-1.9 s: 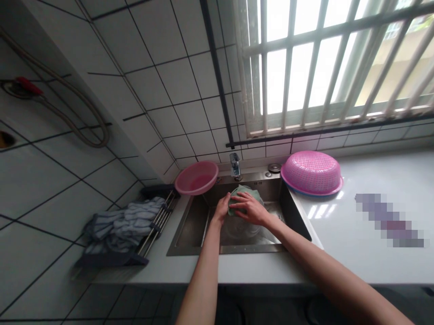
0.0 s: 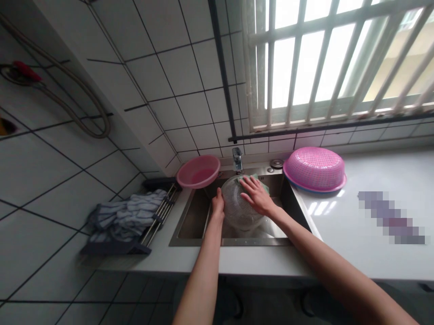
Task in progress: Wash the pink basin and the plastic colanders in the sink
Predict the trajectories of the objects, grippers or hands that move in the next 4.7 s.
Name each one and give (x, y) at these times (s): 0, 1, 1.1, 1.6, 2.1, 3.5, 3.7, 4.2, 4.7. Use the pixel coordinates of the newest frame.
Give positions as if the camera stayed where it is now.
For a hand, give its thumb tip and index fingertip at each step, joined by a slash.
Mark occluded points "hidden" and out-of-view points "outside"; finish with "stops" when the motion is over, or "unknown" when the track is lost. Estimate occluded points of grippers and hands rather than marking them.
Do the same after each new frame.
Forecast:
translucent white colander: (242, 203) (237, 204) (239, 202) (239, 201) (238, 200) (248, 210) (247, 212) (244, 206) (246, 208)
green dishcloth: (260, 188) (249, 186) (246, 190) (251, 188) (247, 184) (246, 191) (250, 192) (246, 192) (257, 194)
left hand: (220, 186)/(226, 196) (214, 189)/(221, 195) (214, 189)/(221, 195) (215, 189)/(221, 195) (215, 188)/(222, 194) (233, 187)/(233, 199) (233, 186)/(233, 199) (235, 185)/(235, 197) (259, 204)/(258, 210)
right hand: (241, 196)/(239, 182) (235, 206)/(233, 186) (230, 215)/(226, 193) (236, 209)/(239, 188) (238, 200)/(240, 182) (251, 187)/(248, 187) (237, 202)/(232, 196) (251, 188)/(252, 184) (256, 192)/(255, 191)

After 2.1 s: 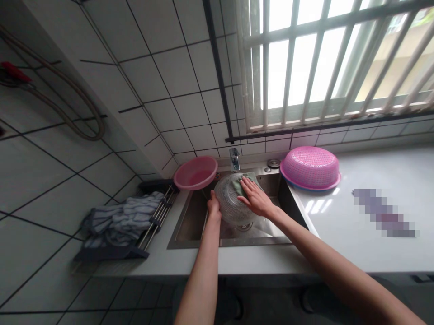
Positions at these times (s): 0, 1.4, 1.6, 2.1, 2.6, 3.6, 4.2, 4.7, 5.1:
translucent white colander: (237, 200) (246, 209) (245, 211) (243, 206) (245, 208) (258, 211) (260, 201) (264, 205) (263, 205)
green dishcloth: (245, 184) (244, 190) (248, 192) (244, 192) (255, 194) (253, 190) (248, 197) (254, 191) (260, 185)
left hand: (213, 189)/(220, 195) (231, 187)/(232, 199) (231, 187)/(231, 199) (233, 185)/(234, 197) (257, 203)/(256, 209) (241, 204)/(240, 200) (239, 194)/(243, 194) (244, 192)/(245, 189) (247, 193)/(248, 188)
right hand: (236, 200)/(238, 182) (249, 186)/(247, 187) (236, 202)/(230, 196) (249, 188)/(250, 184) (254, 192)/(253, 191) (256, 182)/(250, 175) (253, 207)/(250, 203) unknown

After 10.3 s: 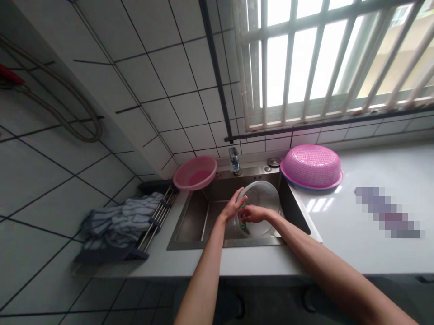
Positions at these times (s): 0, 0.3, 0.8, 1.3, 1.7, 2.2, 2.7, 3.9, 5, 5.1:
translucent white colander: (258, 208) (259, 206) (258, 200) (255, 203) (197, 168) (187, 175) (194, 171) stops
green dishcloth: (243, 224) (253, 189) (243, 215) (256, 184) (266, 186) (253, 198) (251, 196) (295, 194) (342, 180) (327, 193)
pink perforated colander: (312, 166) (312, 166) (312, 166) (312, 166) (312, 166) (312, 166) (312, 166) (311, 167) (292, 163) (276, 187)
left hand: (247, 198)/(246, 188) (245, 196)/(245, 186) (238, 192)/(241, 188) (246, 197)/(243, 183) (174, 183)/(179, 174) (183, 180)/(160, 174) (197, 187)/(185, 174) (224, 199)/(228, 199) (222, 198)/(225, 196) (220, 198)/(222, 193)
right hand: (240, 219)/(242, 220) (253, 191)/(251, 186) (242, 212)/(241, 211) (259, 185)/(258, 185) (270, 176)/(269, 185) (252, 190)/(253, 194) (250, 189)/(254, 191) (297, 186)/(297, 183) (326, 166)/(330, 166) (307, 178)/(308, 178)

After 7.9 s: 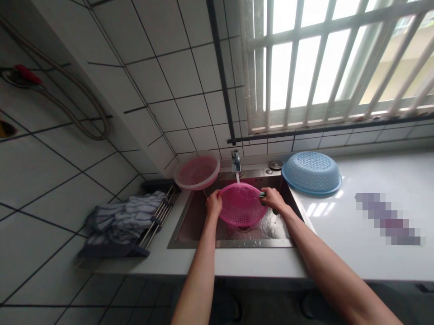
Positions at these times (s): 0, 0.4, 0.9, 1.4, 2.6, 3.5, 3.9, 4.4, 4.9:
green dishcloth: (262, 197) (254, 195) (254, 196) (260, 194) (269, 192) (245, 219) (259, 204) (248, 199) (240, 209)
pink perforated colander: (242, 205) (244, 208) (243, 207) (244, 205) (252, 209) (254, 205) (256, 209) (260, 207) (258, 203)
left hand: (221, 195)/(224, 191) (227, 194)/(230, 190) (229, 197)/(232, 188) (230, 182)/(229, 175) (240, 198)/(239, 187) (235, 197)/(233, 200) (238, 199)/(240, 196) (239, 199)/(240, 198) (238, 194)/(240, 197)
right hand: (261, 198)/(260, 197) (253, 198)/(252, 194) (255, 198)/(252, 194) (260, 195)/(258, 193) (264, 187)/(265, 184) (239, 207)/(237, 207) (254, 201)/(256, 203) (254, 199)/(248, 195) (237, 205)/(237, 203)

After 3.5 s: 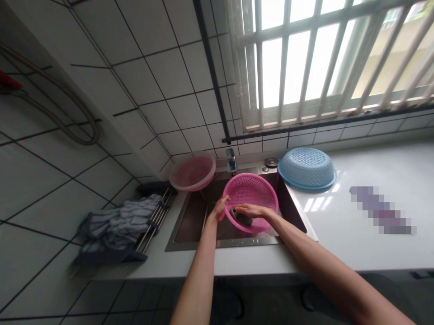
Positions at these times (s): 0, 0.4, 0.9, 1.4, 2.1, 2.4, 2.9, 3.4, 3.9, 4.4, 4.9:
green dishcloth: (243, 218) (256, 202) (245, 198) (237, 208) (242, 187) (237, 192) (230, 217) (233, 207) (238, 196) (236, 198) (243, 191)
left hand: (232, 196)/(230, 200) (235, 199)/(237, 195) (236, 198)/(237, 197) (234, 193)/(237, 196) (239, 196)/(240, 186) (241, 198)/(238, 185) (236, 194)/(234, 186) (232, 191)/(233, 187) (234, 190)/(237, 187) (234, 190)/(236, 185) (238, 190)/(240, 184)
right hand: (236, 206)/(234, 206) (251, 199)/(253, 201) (251, 198)/(245, 194) (234, 204)/(234, 202) (240, 185)/(242, 185) (236, 192)/(236, 193) (228, 215)/(228, 213) (230, 202)/(229, 202) (235, 197)/(236, 196) (235, 198)/(235, 195) (241, 188)/(242, 186)

